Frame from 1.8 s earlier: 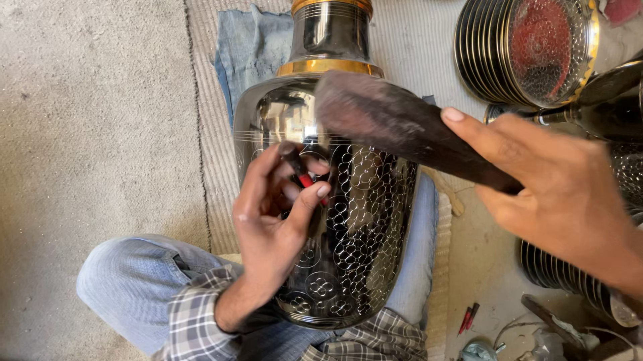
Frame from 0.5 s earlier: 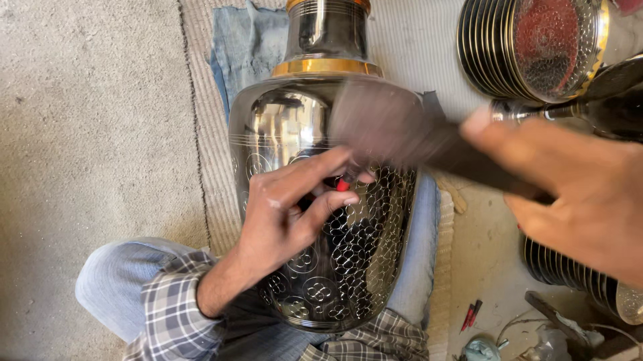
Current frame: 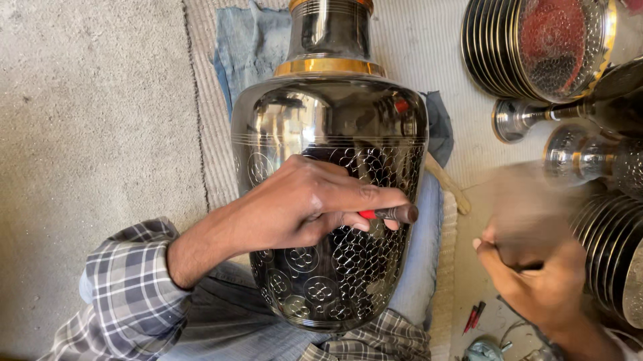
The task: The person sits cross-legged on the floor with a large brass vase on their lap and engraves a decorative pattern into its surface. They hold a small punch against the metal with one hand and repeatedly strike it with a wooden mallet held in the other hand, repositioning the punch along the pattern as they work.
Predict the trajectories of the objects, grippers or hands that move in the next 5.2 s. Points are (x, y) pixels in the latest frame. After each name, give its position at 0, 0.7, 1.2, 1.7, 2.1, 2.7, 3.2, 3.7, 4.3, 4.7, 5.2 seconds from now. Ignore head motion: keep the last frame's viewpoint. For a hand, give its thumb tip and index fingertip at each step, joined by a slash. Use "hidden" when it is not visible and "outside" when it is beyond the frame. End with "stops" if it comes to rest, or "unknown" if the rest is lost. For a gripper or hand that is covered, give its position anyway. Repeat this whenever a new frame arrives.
small metal punch with red band: (382, 214) (391, 224) (377, 205) (304, 175) (353, 176) (395, 214) (404, 203) (395, 192) (376, 185) (381, 187) (348, 175)
dark wooden mallet stick: (527, 216) (567, 275) (459, 215) (513, 89) (438, 148) (494, 231) (480, 218) (495, 222) (475, 186) (469, 181) (503, 176)
left hand: (334, 214)/(395, 196) (367, 225)/(425, 218) (357, 197)/(401, 186) (328, 181)/(294, 151) (358, 190)/(360, 146) (368, 218)/(421, 203) (389, 217)/(435, 199) (378, 204)/(419, 180) (364, 201)/(395, 165) (361, 201)/(397, 170) (345, 195)/(358, 153)
right hand: (481, 239)/(511, 209) (485, 254)/(563, 242) (478, 239)/(495, 217) (497, 158)/(514, 118) (514, 186)/(507, 112) (467, 241)/(503, 219) (447, 254)/(498, 217) (455, 249)/(511, 218) (479, 231)/(504, 190) (475, 228)/(519, 171) (463, 223)/(524, 180)

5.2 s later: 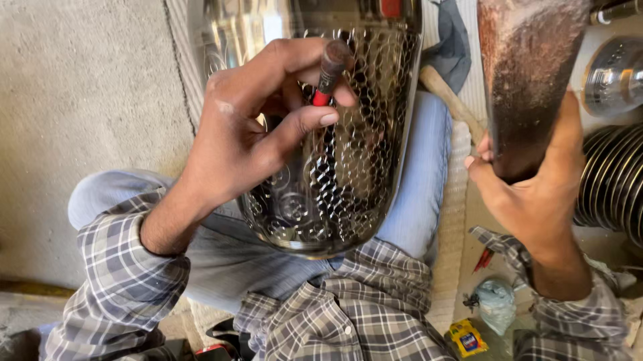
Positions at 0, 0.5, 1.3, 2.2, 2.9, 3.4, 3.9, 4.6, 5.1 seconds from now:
small metal punch with red band: (325, 86) (360, 123) (361, 113) (385, 160) (389, 163) (382, 152) (321, 128) (253, 150) (252, 146)
dark wooden mallet stick: (524, 88) (511, 134) (601, 207) (498, 174) (510, 187) (588, 153) (422, 80) (345, 41) (497, 162)
left hand: (326, 113)/(333, 54) (348, 135)/(378, 100) (356, 138)/(379, 87) (352, 160)/(410, 144) (363, 170)/(427, 147) (334, 149)/(394, 132) (327, 138)/(317, 90) (285, 152)/(237, 127) (324, 299)/(320, 307)
right hand: (474, 151)/(550, 89) (471, 193)/(531, 143) (540, 190)/(582, 195) (486, 196)/(557, 174) (508, 200)/(605, 195) (494, 185)/(605, 152) (513, 125)/(497, 23) (520, 51)/outside (433, 195)/(479, 164)

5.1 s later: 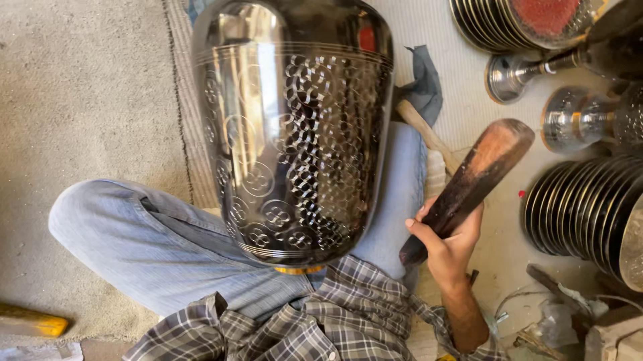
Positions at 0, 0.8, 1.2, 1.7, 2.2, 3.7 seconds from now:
small metal punch with red band: (241, 158) (240, 152) (322, 132) (342, 157) (359, 182) (304, 140)
dark wooden mallet stick: (468, 189) (499, 200) (527, 217) (562, 248) (510, 207) (549, 61)
left hand: (303, 313)/(298, 316) (257, 173)/(242, 150) (326, 154)/(343, 102) (336, 173)/(363, 135) (334, 185)/(379, 169) (311, 158)/(311, 112)
right hand: (412, 219)/(453, 190) (415, 218)/(466, 189) (432, 238)/(478, 203) (492, 230)/(619, 220) (455, 228)/(502, 200) (466, 145)/(512, 55)

